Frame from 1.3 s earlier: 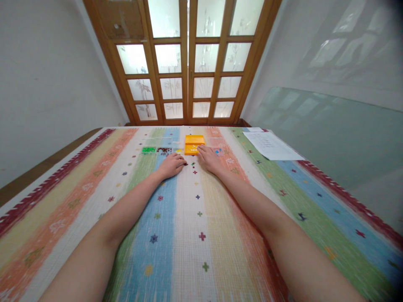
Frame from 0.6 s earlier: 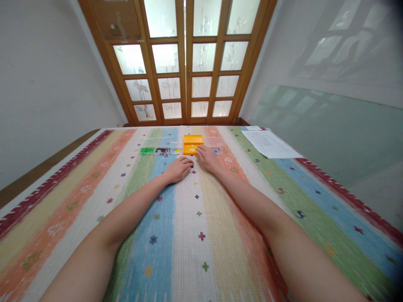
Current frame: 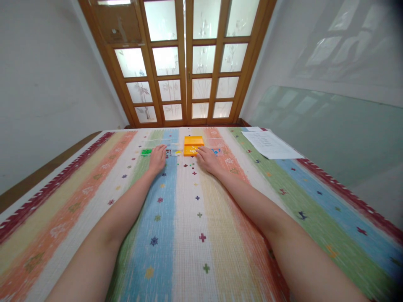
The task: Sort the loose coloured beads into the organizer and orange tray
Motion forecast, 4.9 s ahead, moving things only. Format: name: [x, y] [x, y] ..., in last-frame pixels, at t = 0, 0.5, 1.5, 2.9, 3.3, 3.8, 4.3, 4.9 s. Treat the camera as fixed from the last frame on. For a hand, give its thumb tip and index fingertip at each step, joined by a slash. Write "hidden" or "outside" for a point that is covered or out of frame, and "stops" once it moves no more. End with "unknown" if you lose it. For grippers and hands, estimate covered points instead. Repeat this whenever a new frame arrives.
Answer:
green bead: [178, 164] [178, 164] hidden hidden [180, 161] [173, 156] [149, 150] hidden
left hand: [165, 150]/[168, 148] [167, 151]/[170, 151] [190, 169]/[195, 168] [182, 166]/[186, 164] [178, 164]/[181, 162] [173, 158]/[174, 158] [150, 151]/[151, 149] [182, 167]/[187, 167]
right hand: [198, 154]/[195, 152] [198, 155]/[194, 152] [197, 155]/[194, 153] [191, 167]/[190, 167] stops

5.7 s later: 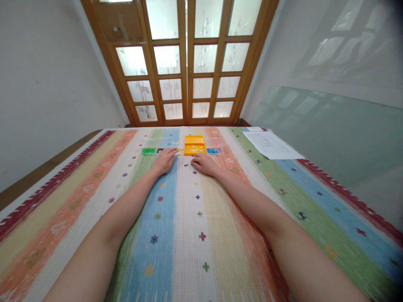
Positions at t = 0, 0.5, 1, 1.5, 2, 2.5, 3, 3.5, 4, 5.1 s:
dark red bead: [176, 151] [166, 150] hidden hidden hidden hidden hidden hidden hidden hidden
dark red bead: [185, 165] [185, 165] [184, 164] [185, 164] [166, 149] hidden hidden hidden hidden hidden
dark red bead: [187, 165] [187, 165] [187, 165] [187, 165] [187, 165] [187, 165] [187, 165] [175, 153] hidden hidden
left hand: [174, 156]/[180, 152] [164, 155]/[169, 148] [180, 165]/[186, 167] [181, 165]/[187, 168] [161, 153]/[167, 150] [181, 164]/[187, 163] [183, 167]/[190, 168] [171, 157]/[178, 155] [160, 155]/[164, 152] [190, 174]/[195, 166]
right hand: [193, 163]/[192, 166] [193, 163]/[192, 166] [194, 161]/[193, 163] [195, 160]/[194, 163] [195, 161]/[194, 164] [194, 161]/[193, 163] [194, 161]/[193, 163] [195, 161]/[193, 163] [195, 161]/[193, 164] [198, 156]/[197, 159]

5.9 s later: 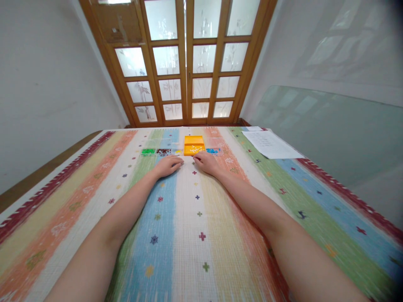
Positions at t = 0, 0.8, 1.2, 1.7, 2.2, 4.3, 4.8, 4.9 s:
left hand: [181, 165]/[185, 163] [179, 164]/[183, 165] [180, 165]/[185, 164] [164, 152]/[168, 150] [153, 149]/[155, 145] [186, 160]/[188, 152] [170, 149]/[171, 142] [165, 145]/[163, 135]
right hand: [195, 159]/[194, 161] [194, 160]/[193, 161] [194, 160]/[193, 162] [195, 160]/[193, 162] [214, 141]/[210, 140] [207, 142]/[204, 142] [191, 161]/[189, 151] [191, 163]/[188, 152]

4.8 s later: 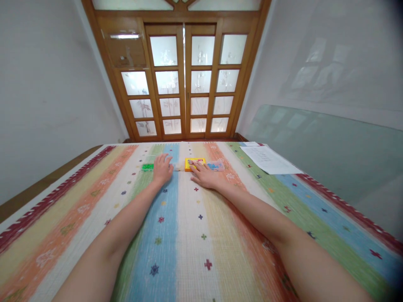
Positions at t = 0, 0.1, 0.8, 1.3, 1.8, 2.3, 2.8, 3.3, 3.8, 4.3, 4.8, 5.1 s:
orange plastic box with lid: [196, 164] [196, 165] [196, 164] [196, 165] [208, 161] [223, 160] [223, 159] [227, 158] stops
clear box of green beads: [148, 167] [148, 167] [148, 166] [156, 164] [164, 163] [179, 161] [179, 161] [181, 160] [183, 160] stops
clear box of dark red beads: [166, 168] [166, 168] [165, 167] [172, 166] [179, 164] [195, 161] [195, 161] [197, 160] [199, 160] stops
clear box of yellow beads: [179, 167] [179, 167] [178, 167] [179, 168] [192, 163] [206, 161] [206, 160] [211, 158] stops
clear box of blue beads: [215, 166] [215, 166] [217, 165] [217, 166] [228, 163] [245, 160] stops
left hand: [171, 165]/[172, 158] [166, 161]/[165, 151] [164, 176]/[164, 165] unknown
right hand: [192, 177]/[189, 166] [191, 179]/[189, 168] [201, 173]/[200, 164] [198, 176]/[197, 165] [212, 171]/[211, 162] [228, 167]/[227, 160] [226, 168]/[226, 160] [231, 166]/[230, 159] [229, 166]/[230, 158] [231, 166]/[231, 158] [232, 166]/[232, 157] [227, 168]/[228, 158]

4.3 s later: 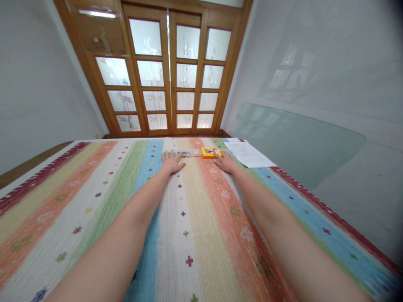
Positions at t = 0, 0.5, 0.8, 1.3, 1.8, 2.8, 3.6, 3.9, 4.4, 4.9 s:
left hand: [186, 163]/[181, 153] [186, 165]/[182, 152] [176, 175]/[175, 165] [174, 187]/[174, 173] stops
right hand: [214, 161]/[214, 153] [215, 160]/[216, 152] [210, 162]/[211, 152] [178, 189]/[177, 175] [175, 189]/[176, 174] unknown

